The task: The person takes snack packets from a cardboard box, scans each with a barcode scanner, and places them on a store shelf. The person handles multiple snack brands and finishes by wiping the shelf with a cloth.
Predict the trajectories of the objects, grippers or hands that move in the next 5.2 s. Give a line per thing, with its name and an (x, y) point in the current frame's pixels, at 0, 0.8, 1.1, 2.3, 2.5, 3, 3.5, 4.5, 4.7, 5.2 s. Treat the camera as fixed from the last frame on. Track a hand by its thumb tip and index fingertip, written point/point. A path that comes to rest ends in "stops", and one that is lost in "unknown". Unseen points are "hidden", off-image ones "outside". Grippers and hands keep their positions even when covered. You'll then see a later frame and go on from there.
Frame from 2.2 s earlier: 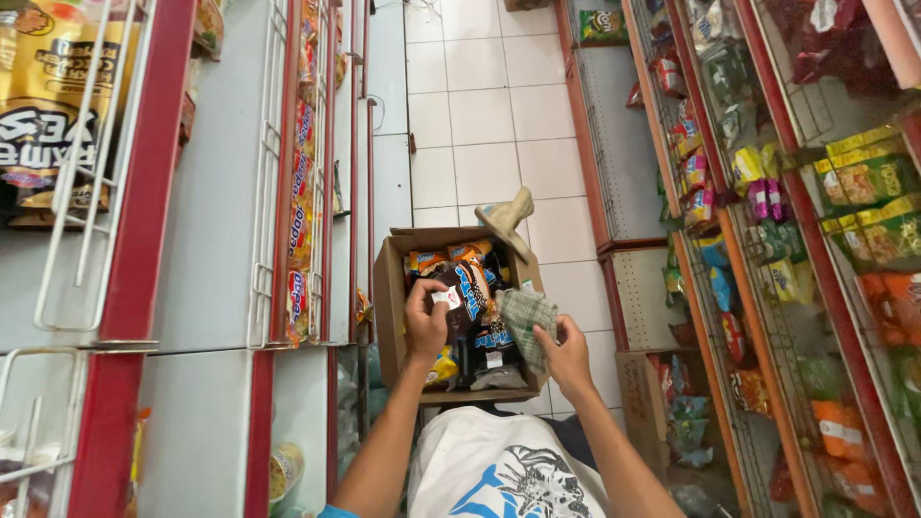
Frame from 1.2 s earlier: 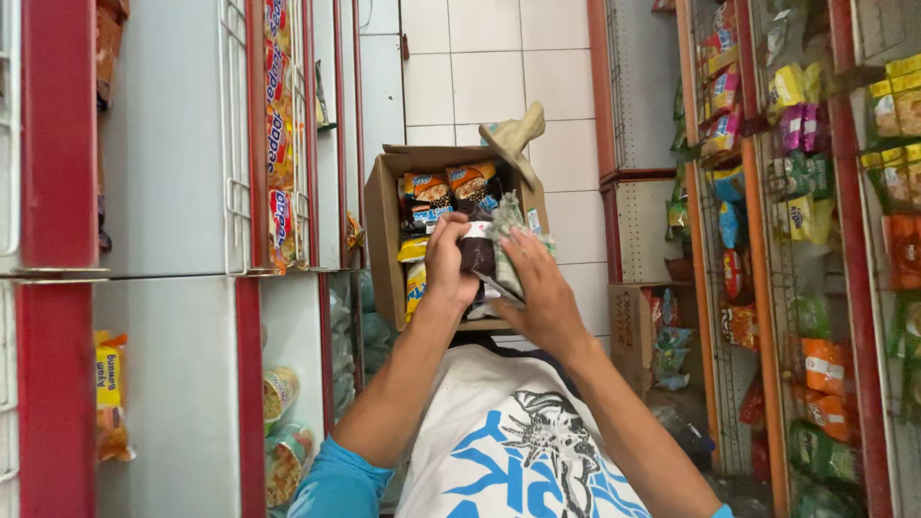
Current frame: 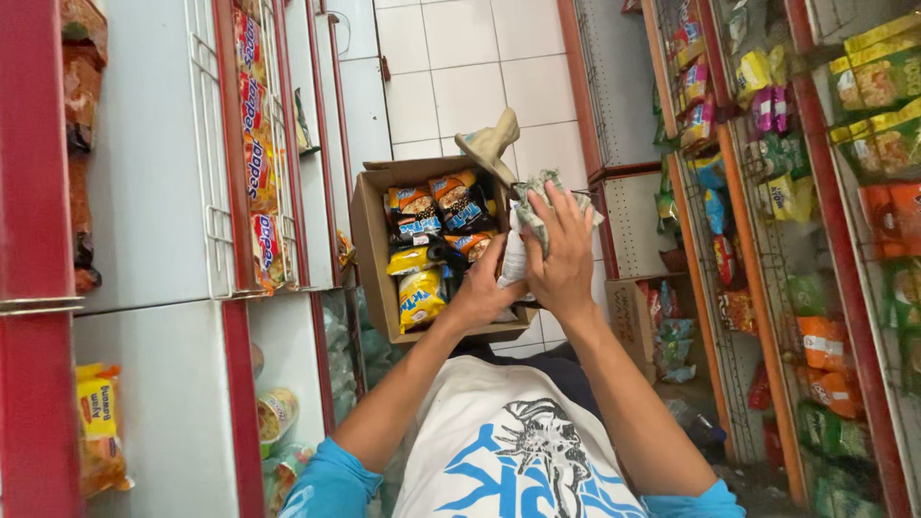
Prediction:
dark brown TicTac snack packet: (514, 256) (424, 192) (410, 206) (416, 219) (455, 215) (478, 212) (434, 217) (612, 209) (730, 201) (901, 86)
green checked cloth: (547, 206) (492, 241) (475, 247) (502, 267) stops
black barcode scanner: (449, 256) hidden hidden (521, 248) (547, 271) (538, 298) (545, 289) (437, 307) stops
left hand: (530, 282)/(517, 238) (427, 215)/(414, 205) (434, 232)/(395, 213) (434, 245)/(379, 213) (462, 238)/(429, 201) (499, 274)/(463, 209) (464, 273)/(428, 215) (597, 328)/(587, 266) (663, 261)/(647, 194) (810, 124)/(814, 111)
right hand: (528, 234)/(530, 194) (516, 252)/(505, 219) (488, 269)/(470, 241) (505, 310)/(496, 279) (517, 288)/(518, 277) (524, 328)/(523, 315) (529, 298)/(523, 298) (586, 266)/(602, 241) (712, 239)/(715, 218) outside

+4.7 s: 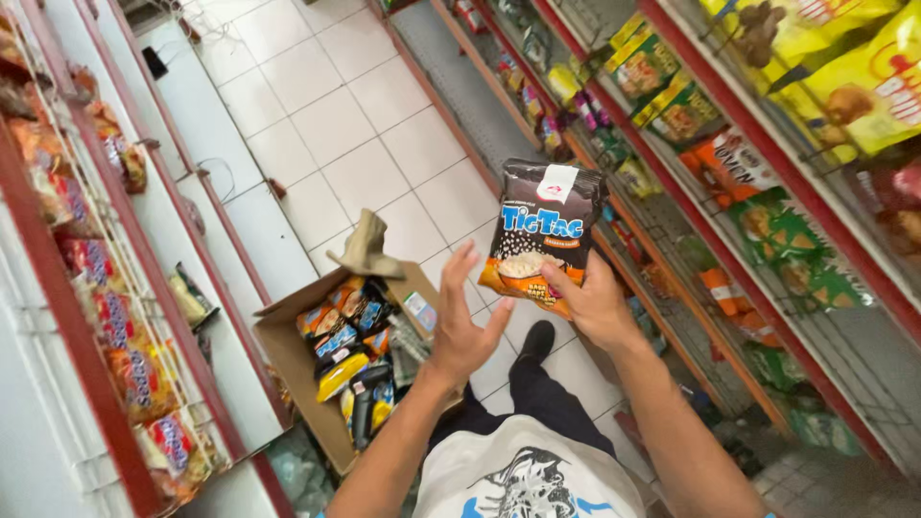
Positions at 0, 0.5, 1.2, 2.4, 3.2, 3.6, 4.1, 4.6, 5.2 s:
dark brown TicTac snack packet: (543, 236) (621, 121) outside outside outside outside hidden hidden hidden
black and orange TicTac Mix packet: (361, 304) (361, 304) (361, 304) (361, 304) (361, 304) (361, 304) (361, 304) (361, 304) (414, 312)
left hand: (511, 301)/(472, 253) (579, 159)/(582, 147) outside outside outside outside (529, 16)/(535, 18) (413, 208)/(425, 237) (395, 232)/(411, 259)
right hand: (546, 268)/(546, 248) (652, 128)/(645, 115) outside outside outside outside (529, 101)/(530, 100) (397, 265)/(397, 274) (401, 302)/(395, 313)

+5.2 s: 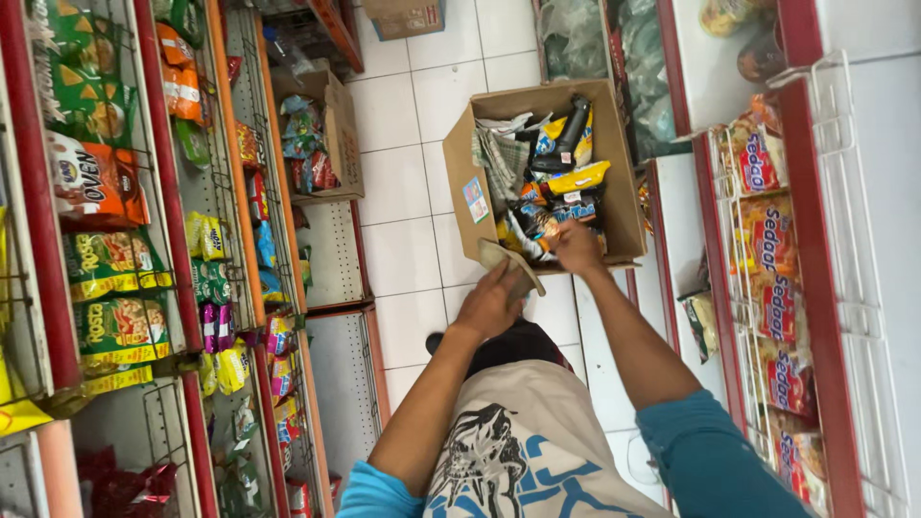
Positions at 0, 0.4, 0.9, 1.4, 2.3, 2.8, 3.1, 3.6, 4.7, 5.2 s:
green checked cloth: (501, 161) (501, 161) (501, 161) (493, 302) (501, 287) (457, 323) (479, 241) (504, 233) stops
black and orange TicTac Mix packet: (538, 223) (500, 244) (477, 296) (463, 312) (447, 333) (423, 332) (436, 338) (424, 344) outside outside
left hand: (520, 306)/(518, 270) (499, 255)/(496, 245) (479, 300)/(467, 291) (484, 311)/(469, 294) (440, 348)/(429, 322) (399, 352)/(428, 311) (394, 355)/(426, 315) (420, 361)/(402, 340) outside outside
right hand: (546, 240)/(557, 233) (524, 287)/(532, 265) (512, 251)/(511, 235) (504, 316)/(499, 276) (497, 309)/(478, 292) (482, 369)/(450, 349) (503, 294)/(479, 270) (473, 371)/(452, 332) outside outside

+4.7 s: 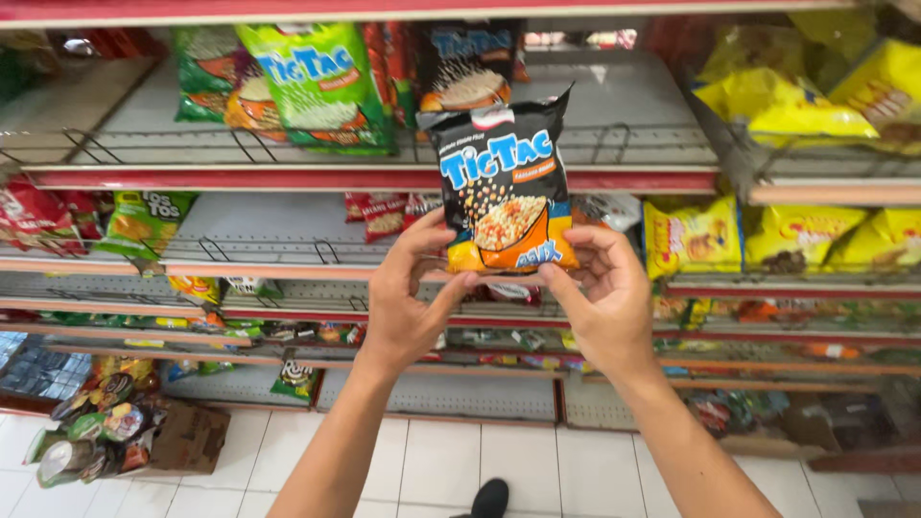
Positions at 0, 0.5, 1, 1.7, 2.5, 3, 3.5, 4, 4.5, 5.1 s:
black and orange TicTac Mix packet: (504, 187) (455, 79) (447, 88) (459, 76) hidden hidden hidden hidden hidden hidden
left hand: (472, 276)/(450, 231) (415, 115)/(403, 92) (447, 142)/(438, 112) (623, 278)/(627, 268) outside outside outside outside outside outside
right hand: (545, 270)/(567, 234) (487, 134)/(497, 101) (467, 150)/(478, 118) (689, 271)/(681, 265) outside outside outside outside outside outside

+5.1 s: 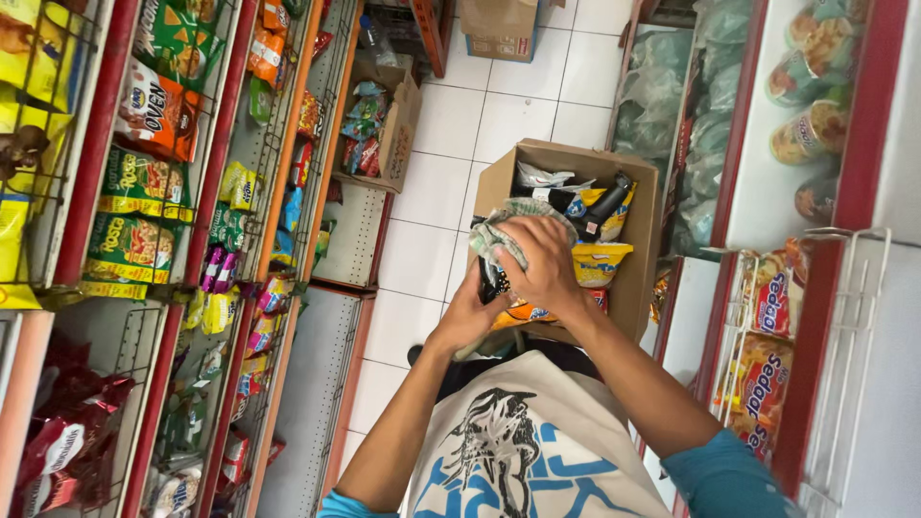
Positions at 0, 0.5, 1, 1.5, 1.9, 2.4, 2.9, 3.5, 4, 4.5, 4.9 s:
green checked cloth: (507, 235) (537, 259) (490, 260) (500, 252) (510, 194) (493, 201) stops
black barcode scanner: (602, 209) (602, 209) (602, 209) (602, 209) (602, 209) (602, 209) (602, 175) (567, 216) (533, 273) (508, 297) (515, 300)
black and orange TicTac Mix packet: (507, 292) (483, 254) (462, 234) (420, 250) (460, 244) (499, 240) (504, 243) (486, 236) (462, 227) stops
left hand: (511, 296)/(495, 248) (468, 275)/(463, 242) (460, 257)/(486, 250) (406, 260)/(421, 241) (447, 257)/(459, 243) (509, 260)/(494, 238) (512, 267)/(492, 239) (491, 258)/(485, 230) (496, 268)/(456, 216) (495, 280)/(458, 221) (495, 283)/(461, 224)
right hand: (497, 252)/(497, 225) (541, 253)/(539, 236) (489, 306)/(475, 269) (511, 271)/(501, 240) (505, 265)/(490, 228) (529, 251)/(524, 246) (550, 236)/(553, 210) (566, 233)/(581, 219) (580, 241)/(542, 248) (537, 310)/(533, 282) (543, 308)/(537, 280)

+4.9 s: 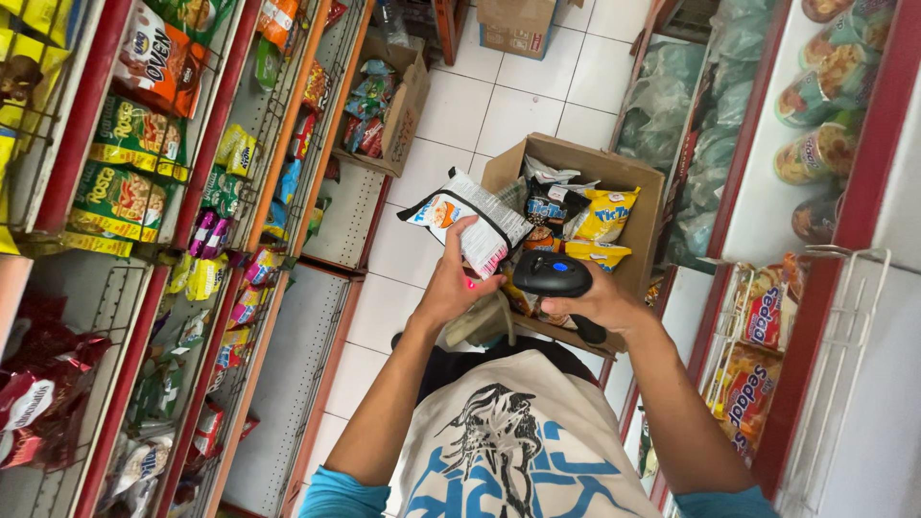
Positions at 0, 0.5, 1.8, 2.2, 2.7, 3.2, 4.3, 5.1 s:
black barcode scanner: (555, 282) (556, 249) (586, 239) (590, 238) (585, 265) (587, 269) (583, 224) (579, 263)
black and orange TicTac Mix packet: (469, 222) (479, 226) (518, 301) (511, 284) (500, 254) (503, 255) (521, 284) (513, 274)
left hand: (501, 280)/(474, 218) (528, 278)/(502, 231) (521, 279)/(505, 207) (513, 258)/(511, 256) (484, 231)/(481, 240) (490, 234)/(487, 243) (517, 268)/(522, 250) (505, 267)/(524, 223)
right hand: (546, 310)/(541, 282) (529, 261)/(539, 244) (552, 271)/(550, 243) (545, 262)/(559, 236) (548, 287)/(551, 268) (550, 296)/(553, 281) (541, 259)/(553, 228) (550, 300)/(557, 292)

